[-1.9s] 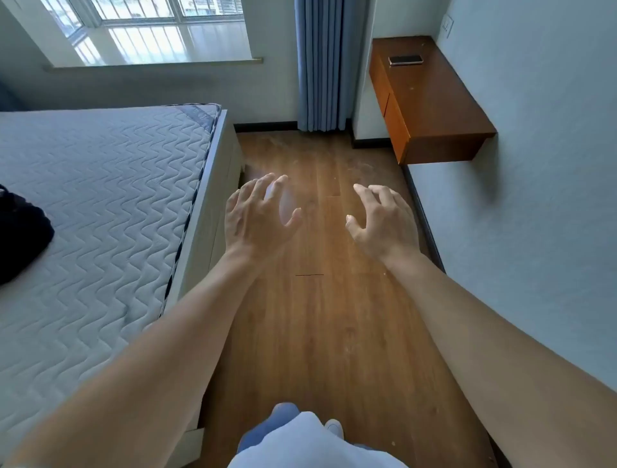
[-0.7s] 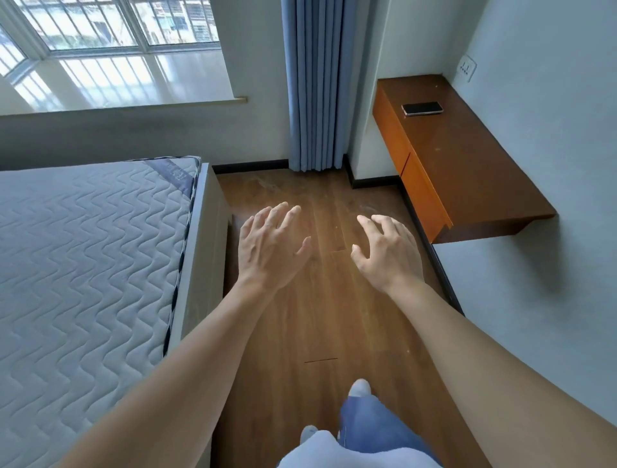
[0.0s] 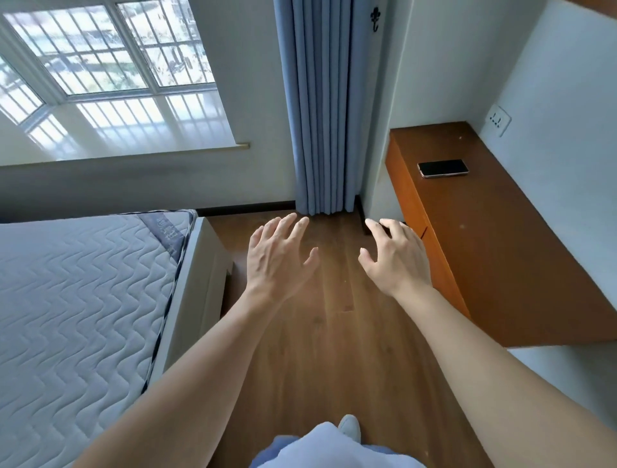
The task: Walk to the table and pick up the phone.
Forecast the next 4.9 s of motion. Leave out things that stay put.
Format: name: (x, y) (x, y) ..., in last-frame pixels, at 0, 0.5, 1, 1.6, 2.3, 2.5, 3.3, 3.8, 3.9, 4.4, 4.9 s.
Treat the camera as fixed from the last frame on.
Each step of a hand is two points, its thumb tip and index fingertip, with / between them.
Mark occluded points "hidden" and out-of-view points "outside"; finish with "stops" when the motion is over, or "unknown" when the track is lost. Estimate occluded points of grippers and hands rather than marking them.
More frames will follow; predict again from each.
black smartphone: (443, 168) (443, 168) (443, 168) (443, 168) (443, 168) (443, 168) (443, 168) (443, 168) (447, 168) (446, 172) (460, 133)
left hand: (314, 250)/(300, 221) (302, 190)/(291, 170) (281, 121)/(277, 110) (325, 105)/(324, 98) (419, 113)/(430, 104) (430, 120)/(442, 113) (443, 153)/(449, 149) (452, 169)/(450, 158) (453, 169)/(450, 159) (454, 169)/(454, 164) (469, 126)/(469, 129)
right hand: (364, 251)/(373, 225) (346, 194)/(352, 176) (318, 129)/(326, 116) (351, 117)/(361, 106) (436, 125)/(453, 122) (444, 140)/(464, 139) (443, 167)/(459, 171) (429, 176)/(448, 185) (429, 176)/(447, 186) (436, 176)/(452, 181) (463, 132)/(462, 137)

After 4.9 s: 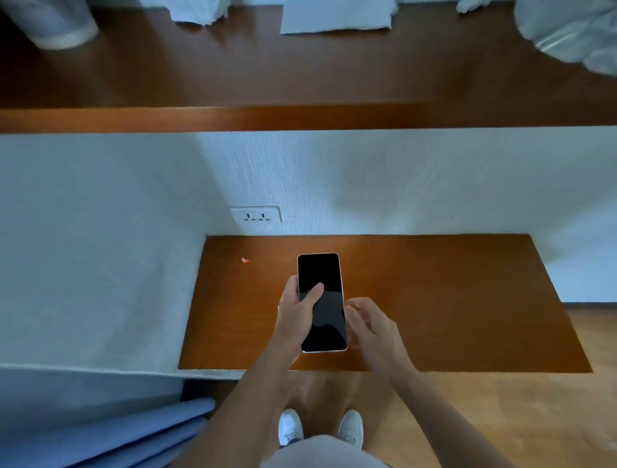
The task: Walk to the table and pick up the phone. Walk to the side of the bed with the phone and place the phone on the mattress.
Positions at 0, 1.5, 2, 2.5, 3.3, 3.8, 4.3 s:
black smartphone: (323, 302) outside outside outside outside outside outside
left hand: (320, 285)/(317, 285) outside outside outside outside outside unknown
right hand: (349, 310)/(343, 307) outside outside outside outside outside unknown

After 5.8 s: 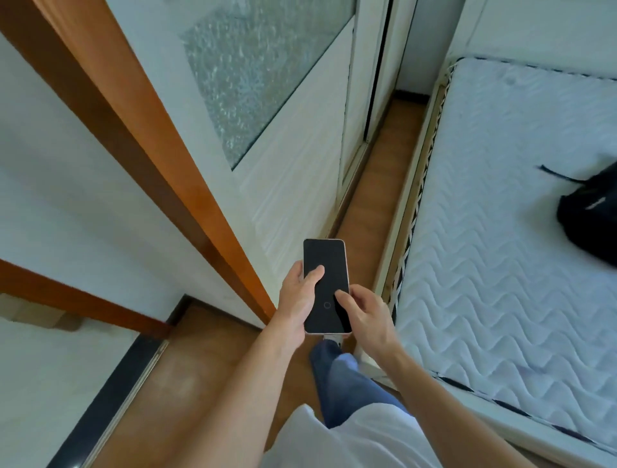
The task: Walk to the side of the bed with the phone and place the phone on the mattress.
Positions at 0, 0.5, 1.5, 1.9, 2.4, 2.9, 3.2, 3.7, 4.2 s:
black smartphone: (327, 287) (370, 180) (443, 86) (451, 53) (452, 31) outside outside outside outside
left hand: (321, 266)/(322, 265) (367, 167)/(364, 170) (445, 78)/(444, 83) (453, 47)/(451, 53) (454, 26)/(452, 32) outside outside outside outside
right hand: (339, 291)/(335, 305) (379, 182)/(373, 192) (452, 86)/(444, 97) (455, 55)/(451, 62) (457, 32)/(453, 40) outside/(466, 5) outside outside outside

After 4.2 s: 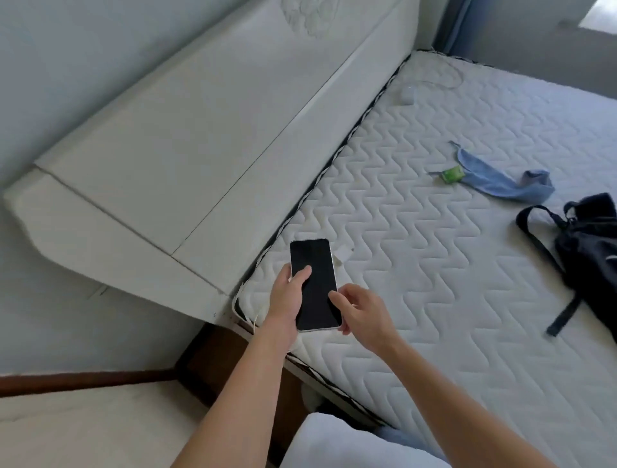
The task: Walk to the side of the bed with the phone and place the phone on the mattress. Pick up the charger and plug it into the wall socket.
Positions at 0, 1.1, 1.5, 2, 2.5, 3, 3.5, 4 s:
black smartphone: (315, 285) (363, 278) (367, 272) (366, 268) stops
white charger plug: (342, 254) (342, 254) (342, 254) (342, 254) (342, 254) (340, 247) (312, 247) (219, 288)
white charging cable: (247, 321) (247, 321) (247, 321) (247, 321) (247, 321) (294, 259) (275, 263) (210, 326)
left hand: (311, 269)/(314, 270) (368, 274)/(360, 273) (370, 269)/(358, 268) (369, 270)/(351, 259) (297, 272)/(295, 256) (300, 283)/(295, 256) (282, 284)/(274, 262) (193, 336)/(175, 323)
right hand: (332, 292)/(335, 310) (385, 308)/(387, 304) (378, 301)/(389, 283) (376, 304)/(387, 283) (337, 266)/(343, 257) (332, 246)/(344, 254) (306, 249)/(313, 248) (218, 300)/(222, 294)

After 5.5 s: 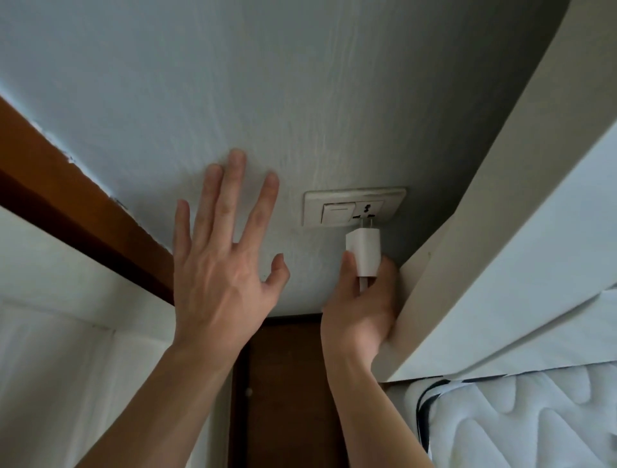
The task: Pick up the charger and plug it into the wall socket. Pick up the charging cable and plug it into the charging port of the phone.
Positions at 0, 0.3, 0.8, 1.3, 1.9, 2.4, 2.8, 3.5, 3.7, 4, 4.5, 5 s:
white charger plug: (363, 250) (365, 249) (369, 246) (370, 244) (366, 230) (365, 232) (371, 242) hidden hidden hidden hidden hidden
white charging cable: hidden hidden hidden hidden (324, 385) (357, 427) (376, 307) (376, 307) (376, 307) (376, 307) (376, 307) outside
left hand: (274, 256)/(260, 177) (279, 256)/(262, 177) (281, 255)/(262, 178) (278, 255)/(263, 177) (274, 254)/(259, 176) (274, 256)/(265, 177) (271, 317)/(260, 243) outside outside outside outside outside/(615, 462)
right hand: (352, 254)/(369, 253) (355, 252)/(376, 244) (369, 253)/(386, 240) (373, 251)/(388, 236) (370, 239)/(384, 223) (354, 240)/(378, 218) (322, 374)/(343, 300) outside unknown

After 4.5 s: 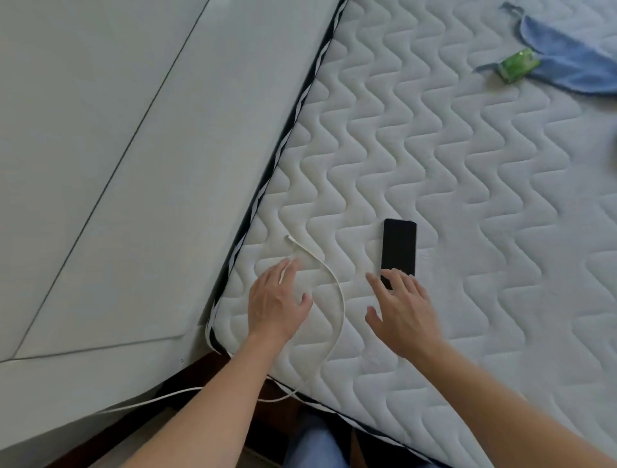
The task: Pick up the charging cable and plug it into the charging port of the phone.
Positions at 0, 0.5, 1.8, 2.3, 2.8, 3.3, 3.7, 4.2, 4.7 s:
white charging cable: (313, 374) (316, 363) (377, 374) (379, 354) (379, 349) (380, 347) (381, 346) (383, 341) (385, 333)
left hand: (307, 295)/(295, 264) (303, 288)/(288, 253) (405, 253)/(412, 231) (402, 234)/(414, 210) stops
right hand: (370, 311)/(373, 279) (299, 254)/(305, 246) (421, 295)/(423, 304) (407, 269)/(412, 280) (403, 268)/(407, 278) (404, 267)/(408, 278) (403, 265)/(407, 277) (405, 260)/(408, 271) (403, 260)/(408, 271)

